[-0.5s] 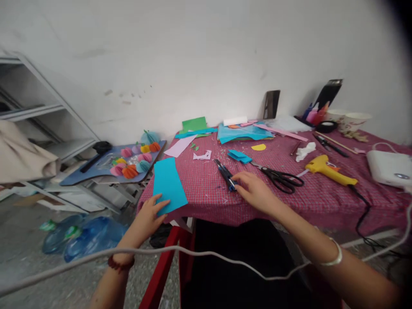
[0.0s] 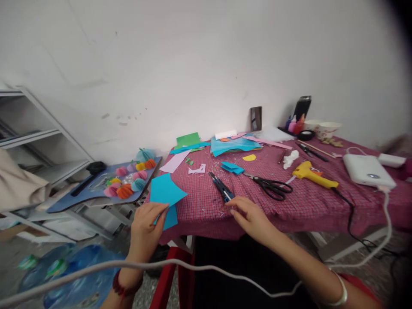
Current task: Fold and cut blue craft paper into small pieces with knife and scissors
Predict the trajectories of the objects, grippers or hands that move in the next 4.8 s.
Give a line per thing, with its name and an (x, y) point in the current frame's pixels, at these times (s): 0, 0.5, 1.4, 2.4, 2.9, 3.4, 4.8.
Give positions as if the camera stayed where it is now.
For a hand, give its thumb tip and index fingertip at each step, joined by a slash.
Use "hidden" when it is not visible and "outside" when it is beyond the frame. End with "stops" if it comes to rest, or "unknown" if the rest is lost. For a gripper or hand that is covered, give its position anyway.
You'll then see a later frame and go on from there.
long blue paper sheets: (167, 194) (203, 199) (335, 236) (288, 268) (282, 265) (290, 240) (251, 199)
left hand: (166, 211)/(171, 207) (203, 231)/(200, 207) (239, 218)/(230, 218) (237, 224)/(228, 234) (235, 224)/(230, 237) (248, 230)/(244, 234) (197, 200)/(192, 208)
right hand: (233, 212)/(226, 206) (239, 209)/(237, 212) (259, 211)/(252, 211) (265, 232)/(244, 223) (268, 217)/(249, 217) (300, 211)/(314, 228) (302, 195)/(294, 194)

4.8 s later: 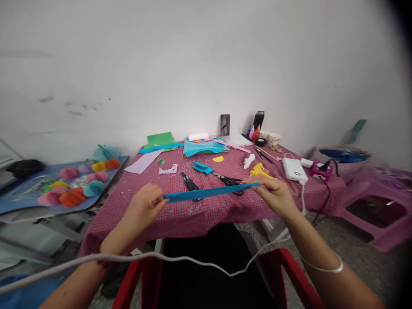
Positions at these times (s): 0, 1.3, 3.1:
long blue paper sheets: (211, 192) (204, 214) (206, 225)
left hand: (166, 199)/(160, 207) (157, 206)/(154, 209) unknown
right hand: (252, 188)/(248, 188) (248, 194)/(246, 194) (251, 210)/(251, 211)

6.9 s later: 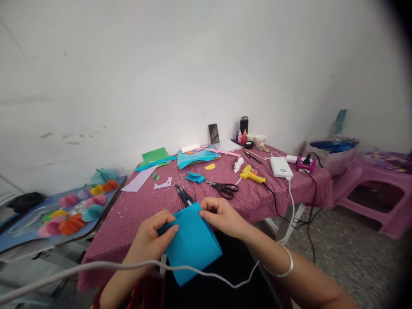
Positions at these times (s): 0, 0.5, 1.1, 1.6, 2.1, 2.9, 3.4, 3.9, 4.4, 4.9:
long blue paper sheets: (192, 243) (193, 250) (194, 251) (194, 237) (201, 251) (194, 242) (193, 242) (196, 252) (192, 245) (193, 246)
left hand: (177, 225)/(175, 233) (180, 234)/(176, 243) (179, 232)/(178, 244) (184, 231)/(184, 244) (187, 234)/(188, 248) (187, 230)/(184, 244) (189, 230)/(179, 246) (186, 230)/(174, 243) (186, 228)/(175, 247) (186, 227)/(176, 247)
right hand: (198, 214)/(204, 218) (195, 222)/(200, 224) (197, 220)/(210, 231) (195, 223)/(208, 233) (196, 224)/(203, 231) (196, 221)/(200, 227) (196, 221)/(199, 229) (198, 218)/(205, 226) (195, 222)/(200, 228) (195, 221)/(202, 232)

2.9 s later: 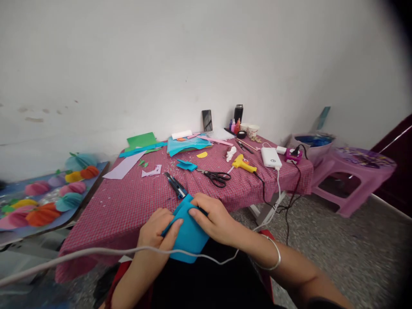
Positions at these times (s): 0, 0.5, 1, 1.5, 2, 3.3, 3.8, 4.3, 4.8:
long blue paper sheets: (187, 232) (186, 232) (189, 242) (185, 234) (186, 236) (188, 233) (189, 232) (187, 233) (188, 245)
left hand: (180, 220)/(176, 233) (182, 220)/(171, 236) (178, 220)/(165, 233) (178, 218)/(166, 238) (178, 216)/(167, 238) (175, 233)/(173, 249) (178, 227)/(172, 250) (183, 220)/(178, 215) (192, 232)/(189, 241)
right hand: (190, 211)/(193, 217) (190, 210)/(192, 219) (192, 207)/(199, 215) (188, 212)/(193, 218) (188, 210)/(196, 221) (193, 212)/(206, 223) (193, 212)/(207, 224) (193, 210)/(208, 223) (184, 226)/(199, 233)

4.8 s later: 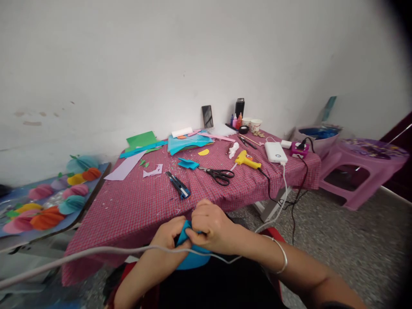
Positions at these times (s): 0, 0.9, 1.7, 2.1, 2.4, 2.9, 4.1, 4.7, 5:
long blue paper sheets: (192, 250) (183, 206) (148, 195) (133, 191) (122, 188) (136, 188) hidden (137, 193) (154, 196)
blue and black utility knife: (178, 185) (178, 185) (178, 185) (178, 185) (167, 182) (173, 220) (176, 221) (178, 225) (186, 228)
left hand: (196, 236)/(193, 244) (167, 203)/(165, 199) unknown
right hand: (187, 230)/(203, 236) (201, 189)/(208, 190) (193, 182)/(193, 183) (186, 182)/(188, 177) (176, 190)/(172, 180) (187, 212)/(173, 204) (190, 210)/(177, 205) (189, 212)/(178, 210) (193, 222)/(181, 219)

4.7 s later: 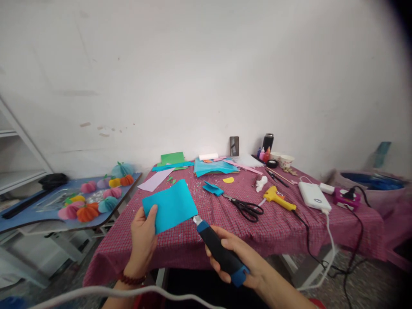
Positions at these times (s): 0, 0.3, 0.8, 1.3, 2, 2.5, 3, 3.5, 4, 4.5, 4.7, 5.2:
long blue paper sheets: (171, 207) (183, 215) (192, 221) (190, 227) (191, 228) (192, 229) stops
blue and black utility knife: (219, 250) (227, 256) (246, 266) (249, 281) (234, 281) (235, 281) (236, 273) (236, 270) (233, 261) (233, 261) (235, 267) (252, 269)
left hand: (158, 206)/(156, 205) (173, 210)/(171, 209) (182, 216)/(179, 214) (180, 220)/(177, 220) (177, 223)/(188, 213) (194, 221)/(190, 221) (201, 228)/(198, 213) (201, 228)/(198, 213) (201, 229)/(201, 214) (201, 230)/(201, 215) (202, 231)/(202, 216) (201, 241)/(200, 214)
right hand: (220, 241)/(208, 235) (225, 254)/(209, 246) (235, 263)/(219, 256) (238, 277)/(223, 271) (223, 276)/(211, 270) (223, 276)/(211, 270) (225, 273)/(213, 270) (222, 266)/(213, 264) (219, 255)/(211, 254) (217, 252)/(211, 252) (220, 258)/(214, 256) (237, 271)/(228, 268)

